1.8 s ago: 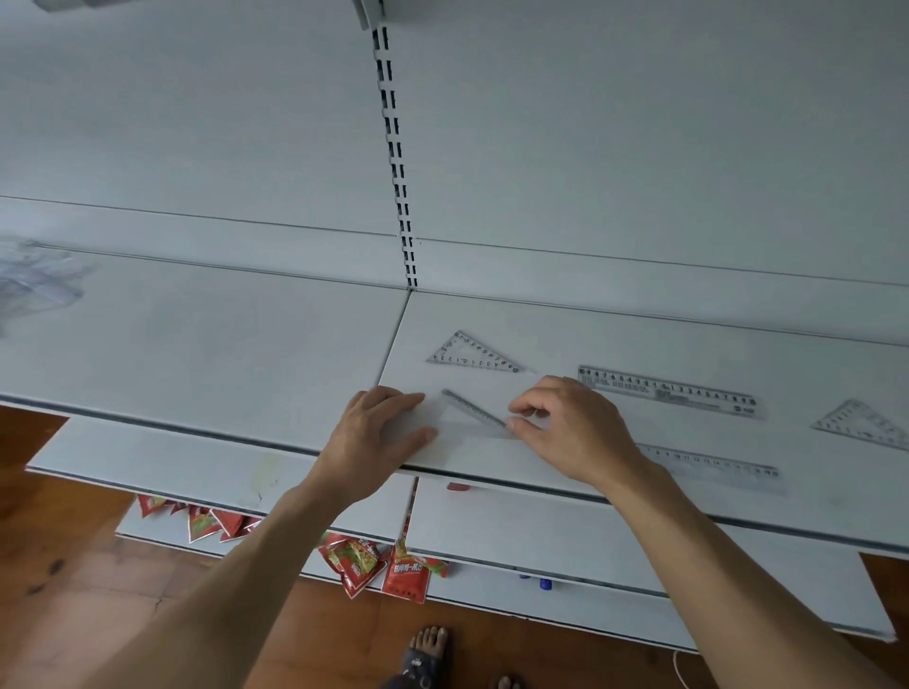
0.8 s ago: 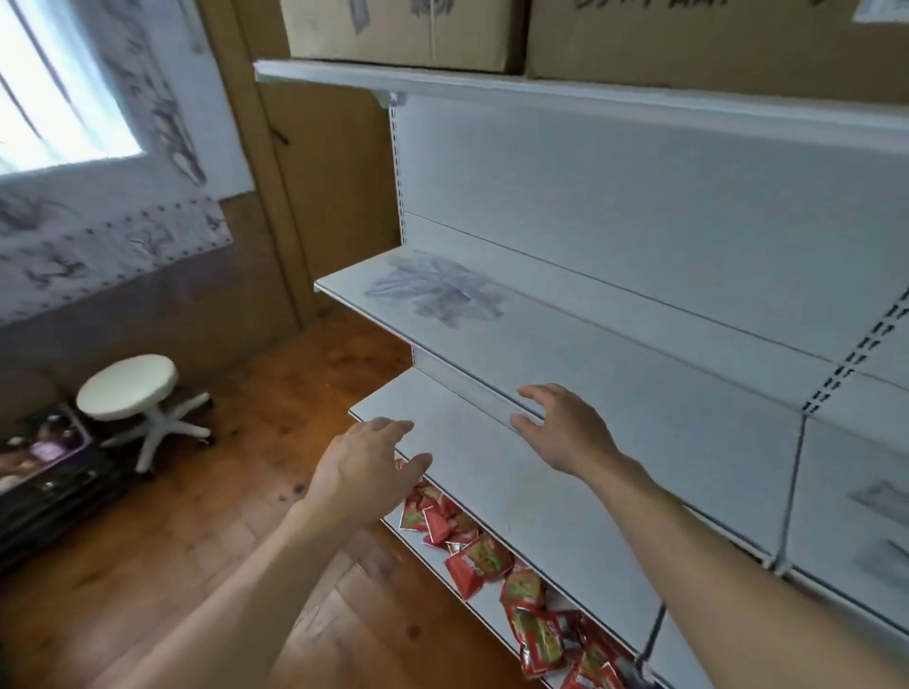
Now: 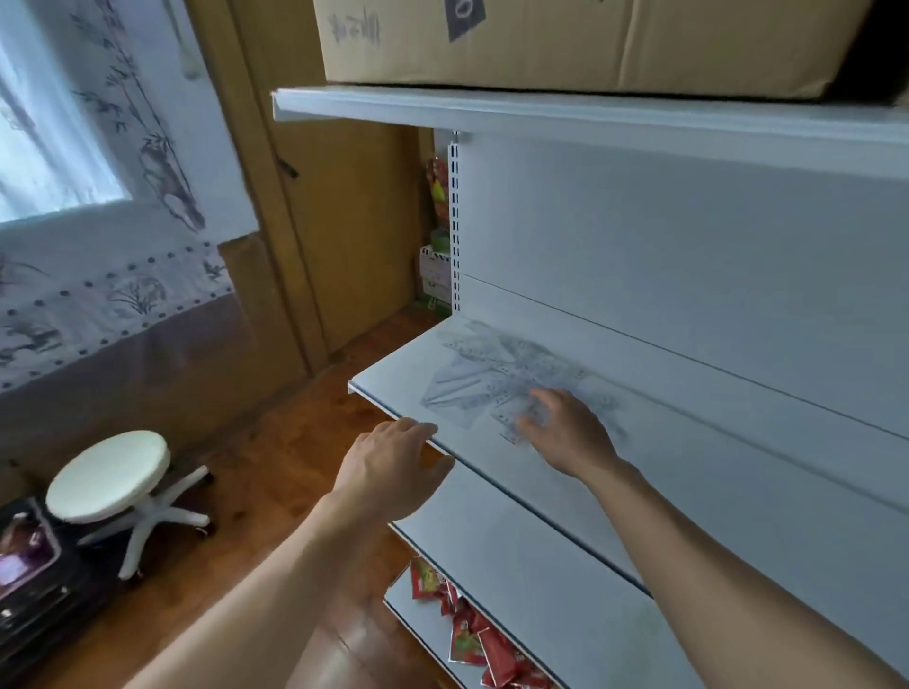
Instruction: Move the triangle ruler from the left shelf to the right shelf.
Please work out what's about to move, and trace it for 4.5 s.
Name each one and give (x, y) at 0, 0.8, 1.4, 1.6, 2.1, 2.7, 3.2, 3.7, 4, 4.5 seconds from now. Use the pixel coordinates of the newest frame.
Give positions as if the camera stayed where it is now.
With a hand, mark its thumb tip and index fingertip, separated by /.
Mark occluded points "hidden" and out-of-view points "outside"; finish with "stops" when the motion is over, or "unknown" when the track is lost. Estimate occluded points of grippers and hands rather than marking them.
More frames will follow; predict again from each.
clear triangle ruler with black markings: hidden hidden (513, 359) (514, 349) (545, 354) (840, 647) hidden hidden hidden outside
left hand: (457, 447)/(442, 415) (481, 368)/(485, 354) (495, 360)/(503, 352) (507, 329)/(514, 351) (522, 344)/(534, 346) (846, 599)/(860, 607) unknown
right hand: (519, 414)/(532, 389) (487, 380)/(517, 365) (542, 362)/(533, 359) (526, 357)/(516, 335) (564, 367)/(563, 375) outside unknown

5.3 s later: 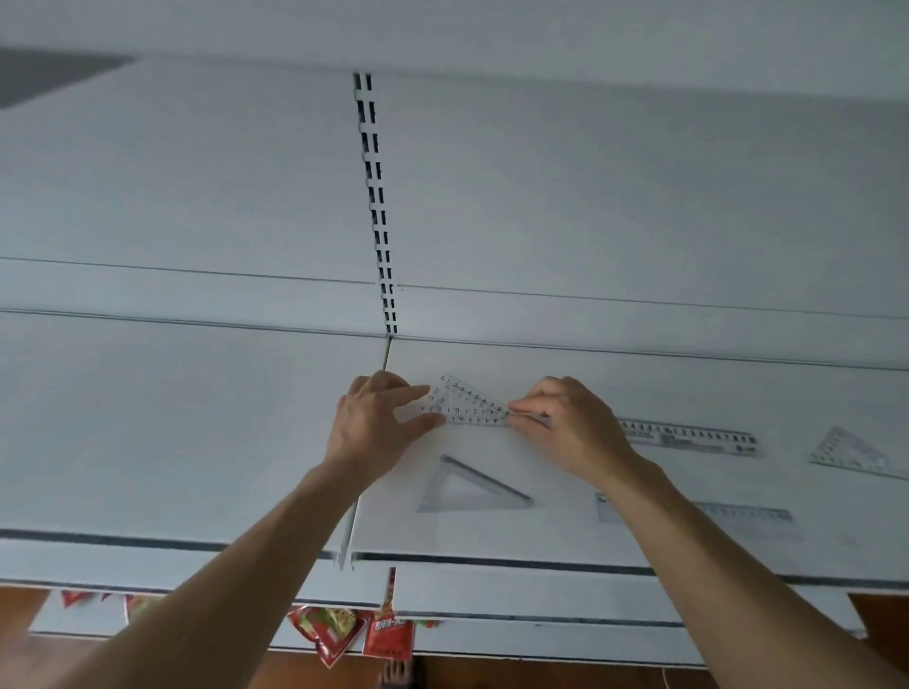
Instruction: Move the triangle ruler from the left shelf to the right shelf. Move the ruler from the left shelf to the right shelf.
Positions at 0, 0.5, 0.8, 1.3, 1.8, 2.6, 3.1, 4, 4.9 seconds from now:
left hand: (440, 412)/(426, 383) (439, 414)/(426, 384) (439, 416)/(429, 389) (442, 414)/(416, 389) (351, 456)/(331, 424) outside outside outside outside
right hand: (506, 417)/(507, 404) (504, 421)/(505, 408) (506, 417)/(505, 411) (509, 416)/(512, 406) (437, 410)/(433, 404) outside outside outside outside

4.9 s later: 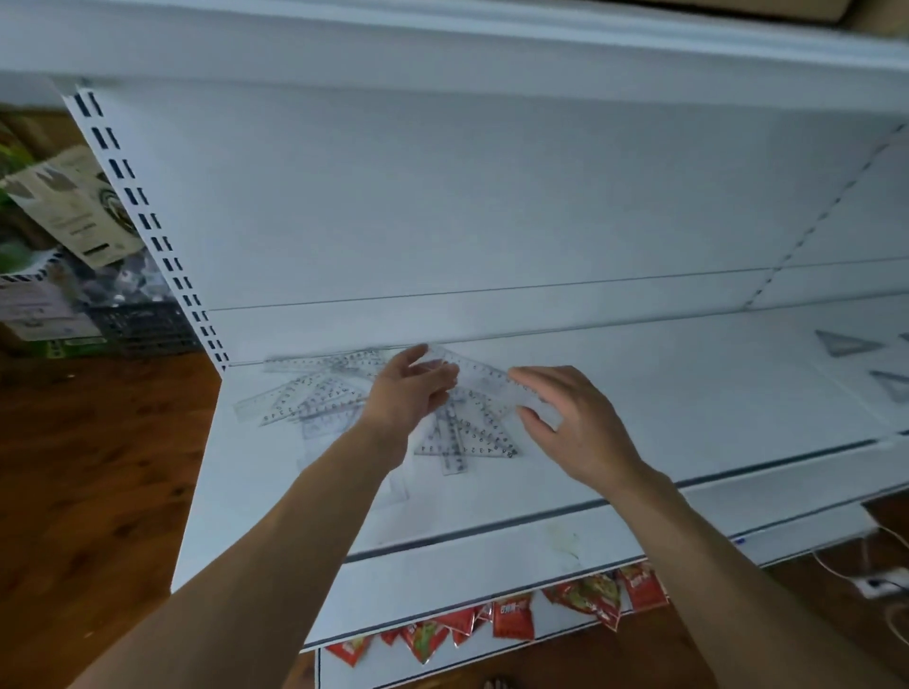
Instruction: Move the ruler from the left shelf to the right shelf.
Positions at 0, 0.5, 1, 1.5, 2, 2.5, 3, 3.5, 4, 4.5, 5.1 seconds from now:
clear straight ruler: (476, 374) (605, 393) outside outside outside outside outside outside outside outside outside
left hand: (455, 368)/(431, 349) (535, 386)/(523, 374) (848, 458)/(845, 435) outside outside outside outside outside outside outside outside
right hand: (519, 407)/(512, 371) (683, 410)/(682, 396) outside outside outside outside outside outside outside outside outside

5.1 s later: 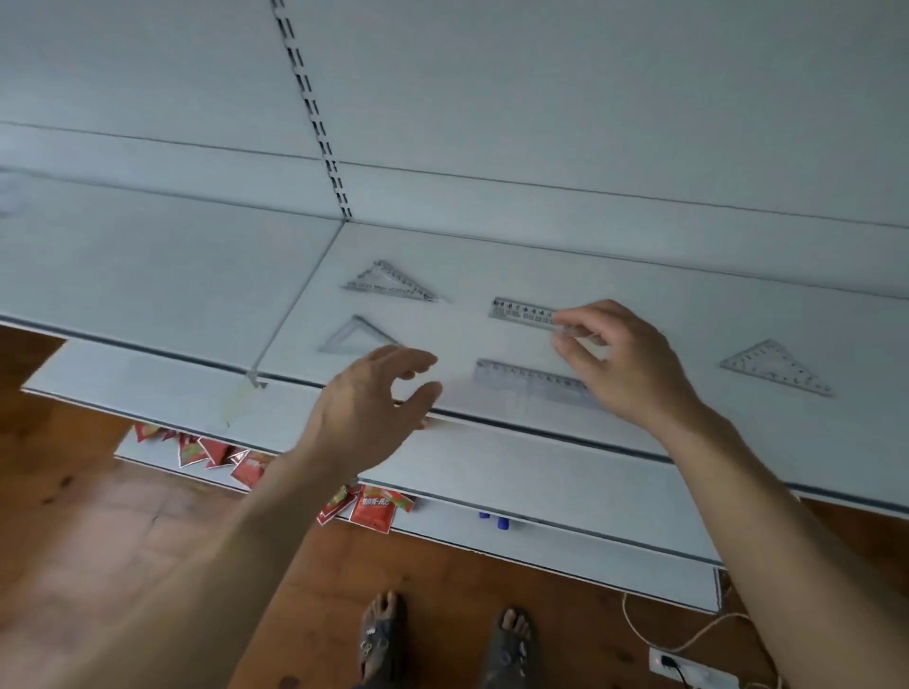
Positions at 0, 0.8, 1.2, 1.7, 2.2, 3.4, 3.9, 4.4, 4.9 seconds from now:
frosted clear triangle ruler: hidden hidden hidden hidden outside outside outside (41, 494) (361, 361)
left hand: (438, 379)/(438, 355) outside outside outside outside outside outside (67, 428)/(75, 476) (330, 383)/(372, 332)
right hand: (556, 337)/(551, 323) outside outside outside outside outside outside (53, 548)/(63, 523) (393, 415)/(401, 399)

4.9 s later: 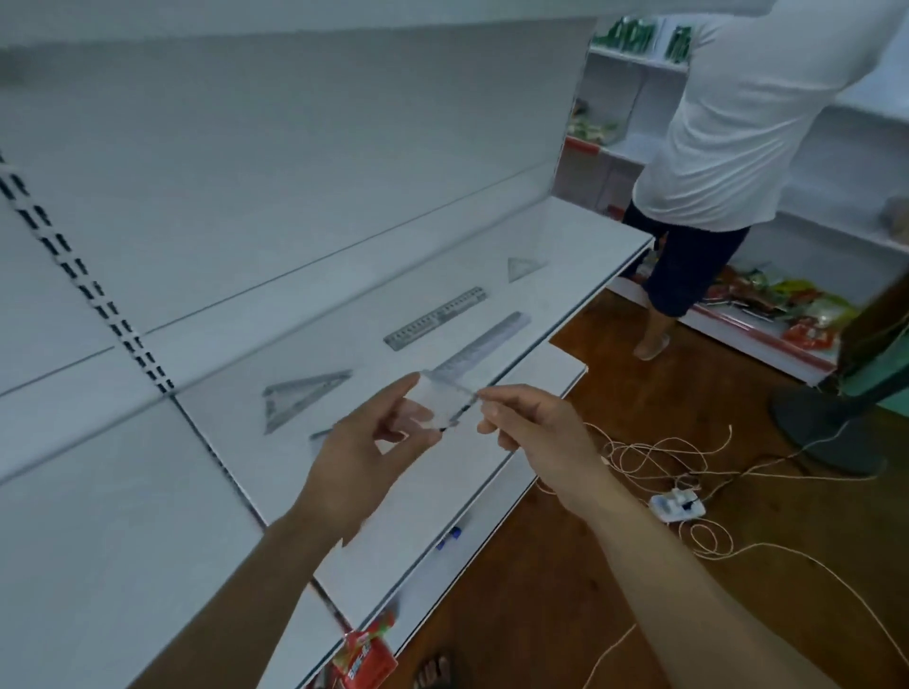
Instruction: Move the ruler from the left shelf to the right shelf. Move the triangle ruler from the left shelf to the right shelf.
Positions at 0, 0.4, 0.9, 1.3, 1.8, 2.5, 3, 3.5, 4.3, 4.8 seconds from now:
frosted clear triangle ruler: (439, 399) (361, 382) (340, 439) (344, 443) stops
left hand: (436, 433)/(424, 378) (354, 399)/(332, 366) (335, 454)/(302, 454) (339, 461)/(303, 459) (335, 462)/(304, 461) (295, 495)/(255, 480) outside unknown
right hand: (489, 405)/(478, 397) (402, 386)/(397, 368) (372, 422)/(367, 409) (377, 423)/(372, 415) (381, 425)/(374, 416) (333, 422)/(323, 419) outside unknown

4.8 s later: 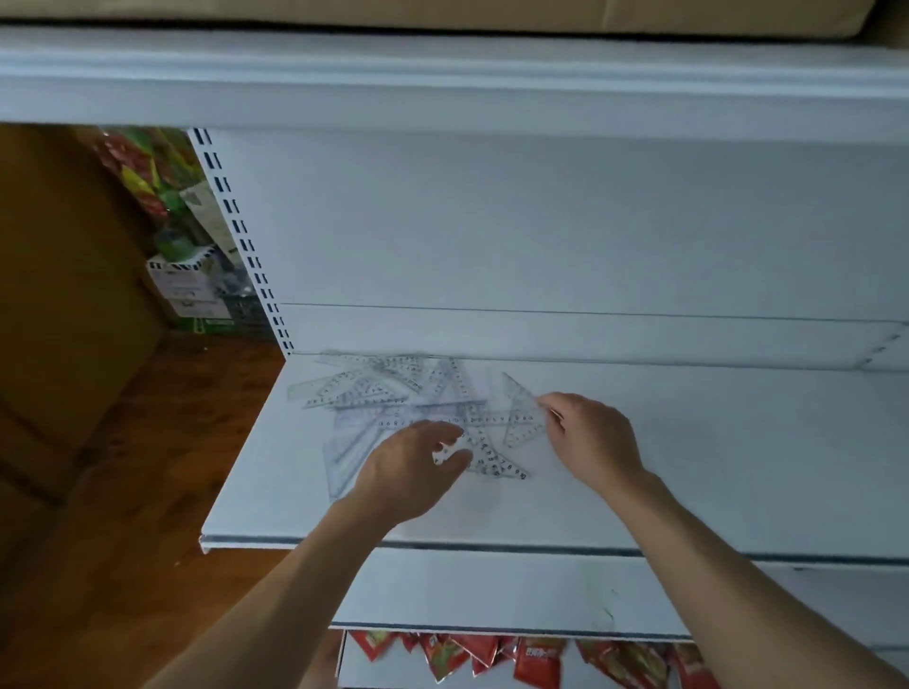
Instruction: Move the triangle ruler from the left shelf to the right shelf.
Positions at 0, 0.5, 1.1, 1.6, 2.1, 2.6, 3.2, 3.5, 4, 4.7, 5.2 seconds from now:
clear triangle ruler with black markings: (521, 408) (552, 422) outside outside outside outside outside outside outside outside outside
left hand: (470, 447)/(463, 426) (530, 417)/(527, 414) outside outside outside outside outside outside outside outside outside
right hand: (549, 407)/(539, 402) (581, 440)/(570, 423) outside outside outside outside outside outside outside outside outside

